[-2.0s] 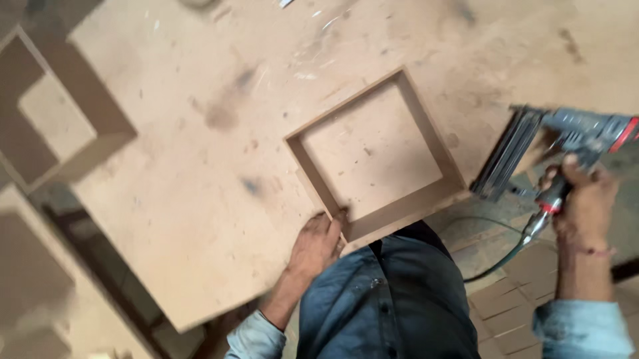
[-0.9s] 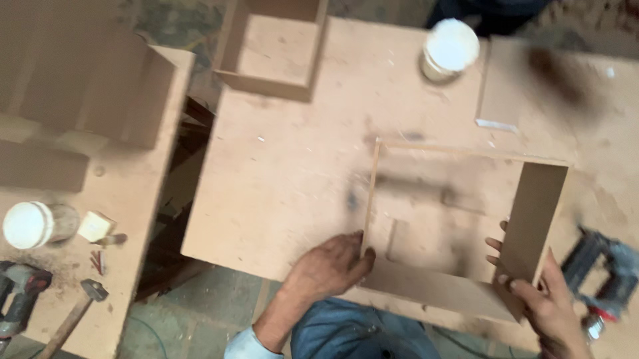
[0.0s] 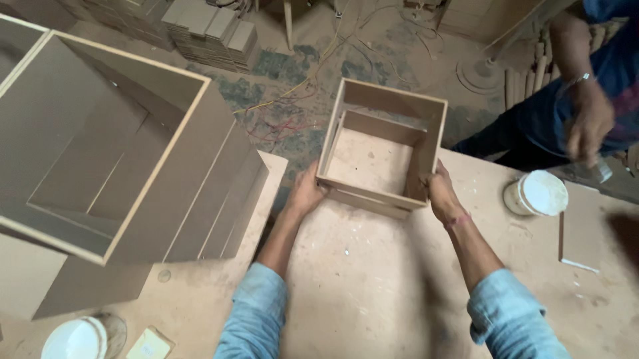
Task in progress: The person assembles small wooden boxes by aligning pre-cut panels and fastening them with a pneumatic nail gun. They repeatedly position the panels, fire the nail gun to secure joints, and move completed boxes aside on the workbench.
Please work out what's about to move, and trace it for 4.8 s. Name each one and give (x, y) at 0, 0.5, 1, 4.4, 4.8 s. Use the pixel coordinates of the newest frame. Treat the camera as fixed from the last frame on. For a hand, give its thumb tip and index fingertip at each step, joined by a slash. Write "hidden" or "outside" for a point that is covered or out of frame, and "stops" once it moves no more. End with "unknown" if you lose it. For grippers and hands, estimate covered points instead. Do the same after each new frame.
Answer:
square wooden box frame: (382, 143) (384, 141) (398, 140) (509, 199) (509, 199)
left hand: (331, 187)/(323, 154) (335, 191)/(323, 151) (335, 188)/(328, 158) outside outside
right hand: (423, 182)/(419, 163) (426, 186)/(420, 169) (423, 193)/(427, 174) outside outside

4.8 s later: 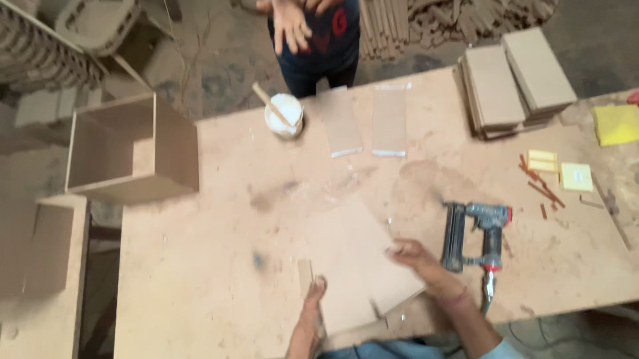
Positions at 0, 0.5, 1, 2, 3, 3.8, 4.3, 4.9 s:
plain wooden panel: (337, 279) (303, 308) (316, 296) (315, 296) (312, 299) (316, 299) (319, 298) (308, 299)
plain wooden panel: (379, 254) (403, 273) (400, 278) (400, 278) (394, 287) (404, 277) (407, 272) (397, 261)
glue-edged wooden panel: (389, 120) (389, 120) (389, 120) (345, 232) (348, 241) (352, 238) (356, 235) (348, 232)
left hand: (326, 283)/(327, 275) (305, 317)/(306, 293) (318, 307)/(317, 283) (315, 274)/(304, 243) (312, 272)/(305, 242) (314, 269)/(307, 242) (317, 269)/(311, 241) (285, 279)/(264, 268)
right hand: (397, 253)/(390, 244) (413, 282)/(420, 286) (406, 186)/(422, 179) (385, 236)/(368, 227) (394, 264)/(406, 254) (403, 250)/(397, 226) (405, 250)/(399, 226) (373, 153)/(406, 138)

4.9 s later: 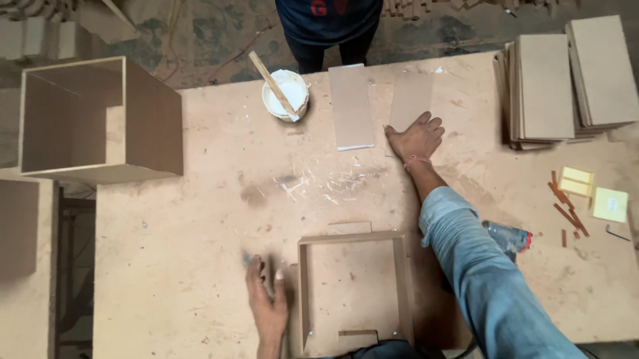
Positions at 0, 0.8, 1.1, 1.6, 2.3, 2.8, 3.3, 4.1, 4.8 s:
plain wooden panel: (303, 294) (322, 280) (311, 272) (313, 272) (312, 270) (314, 270) (319, 280) (330, 302) (339, 298)
plain wooden panel: (402, 287) (402, 287) (402, 287) (402, 287) (402, 287) (402, 287) (402, 287) (437, 293) (440, 289)
glue-edged wooden panel: (350, 238) (350, 238) (350, 238) (350, 238) (350, 238) (350, 238) (350, 238) (380, 249) (383, 248)
glue-edged wooden panel: (411, 102) outside (372, 342) (373, 332) (367, 324) (369, 322) (382, 325) (365, 345) (368, 346)
left hand: (278, 273)/(255, 257) (307, 319)/(312, 291) (304, 357)/(328, 313) (305, 352)/(316, 323) (306, 345)/(318, 318) (313, 336)/(319, 319) (328, 344)/(335, 322) (432, 348)/(438, 318) (425, 344)/(435, 312)
right hand: (387, 132)/(428, 117) outside (371, 342)/(374, 334) (371, 335)/(373, 333) (364, 324)/(367, 332) (361, 318)/(370, 329) (365, 322)/(379, 330) (437, 337)/(434, 333) (491, 308)/(490, 299)

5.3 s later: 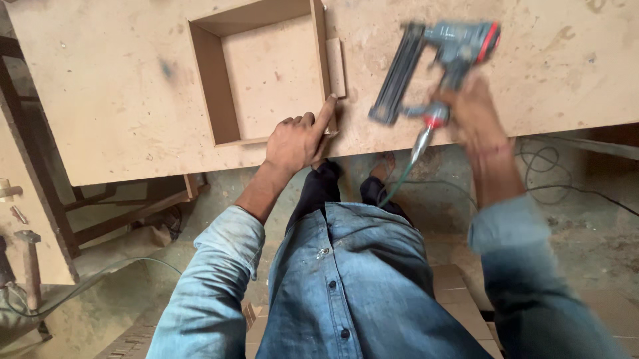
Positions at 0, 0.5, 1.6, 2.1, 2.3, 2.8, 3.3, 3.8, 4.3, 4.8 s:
pneumatic nail gun: (435, 68) (388, 148) (385, 151) (386, 151) (387, 152) (404, 144) (385, 170) (384, 172) (384, 174) (385, 177)
plain wooden panel: (323, 62) (322, 64) (322, 62) (322, 54) (321, 55) (317, 74) stops
left hand: (332, 136)/(331, 96) (330, 138)/(332, 95) (331, 135)/(332, 94) (327, 111)/(323, 75) (326, 110)/(322, 74) (313, 160)/(316, 148) (342, 174)/(341, 184) (338, 173)/(338, 181) (332, 175)/(332, 177) (329, 179)/(330, 182)
right hand: (436, 91)/(442, 75) (394, 158)/(388, 150) (392, 164)/(389, 153) (393, 166)/(389, 151) (391, 165)/(387, 151) (375, 177)/(394, 126) (363, 218)/(363, 176) (364, 218)/(361, 176) (357, 221)/(360, 180) (360, 225)/(362, 181)

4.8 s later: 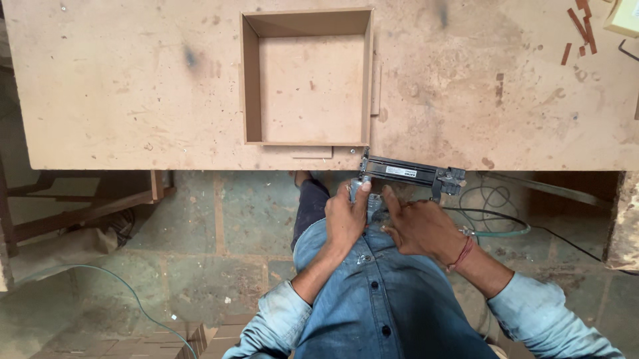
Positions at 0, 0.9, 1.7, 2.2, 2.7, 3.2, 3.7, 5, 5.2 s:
pneumatic nail gun: (397, 184) (477, 101) (415, 31) (416, 46) (408, 68) (414, 70) (417, 73) outside outside
plain wooden panel: (367, 78) (367, 78) hidden hidden hidden hidden hidden (360, 45) (363, 47)
glue-edged wooden panel: (308, 23) (308, 23) (300, 32) (303, 26) (304, 28) (309, 22) (308, 24) (305, 36) (307, 39)
left hand: (366, 182)/(359, 186) (339, 87)/(338, 69) (361, 35)/(353, 42) (362, 35)/(352, 37) (362, 38)/(355, 41) (368, 35)/(343, 28) (364, 42)/(337, 30) (377, 48)/(332, 31) (379, 55)/(333, 32)
right hand: (387, 229)/(391, 187) (472, 127)/(499, 86) (420, 35)/(413, 35) (423, 52)/(413, 52) (413, 75)/(408, 70) (419, 77)/(414, 77) (421, 82)/(421, 81) outside outside

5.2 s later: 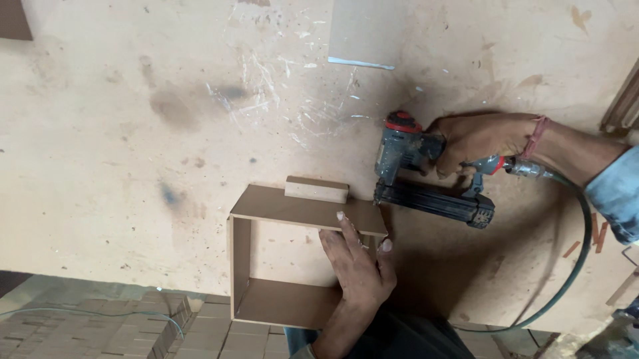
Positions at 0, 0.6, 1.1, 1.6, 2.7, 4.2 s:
pneumatic nail gun: (429, 172) (434, 181) (445, 194) (464, 196) (463, 221) (279, 153)
plain wooden panel: (240, 263) (240, 263) (240, 263) (240, 263) (230, 254) (221, 228)
plain wooden panel: (368, 257) (370, 258) (372, 259) (361, 288) (316, 287) (287, 239)
glue-edged wooden panel: (310, 210) (310, 215) (311, 214) (305, 221) (288, 216) (248, 190)
left hand: (384, 248)/(340, 218) (384, 249)/(340, 220) (387, 251)/(343, 221) (315, 254)/(271, 231) (227, 207)/(231, 193) (217, 204)/(185, 180)
right hand: (438, 180)/(432, 178) (449, 188)/(438, 183) (461, 207)/(448, 193) (480, 222)/(475, 195) (459, 239)/(470, 239) (286, 162)/(290, 157)

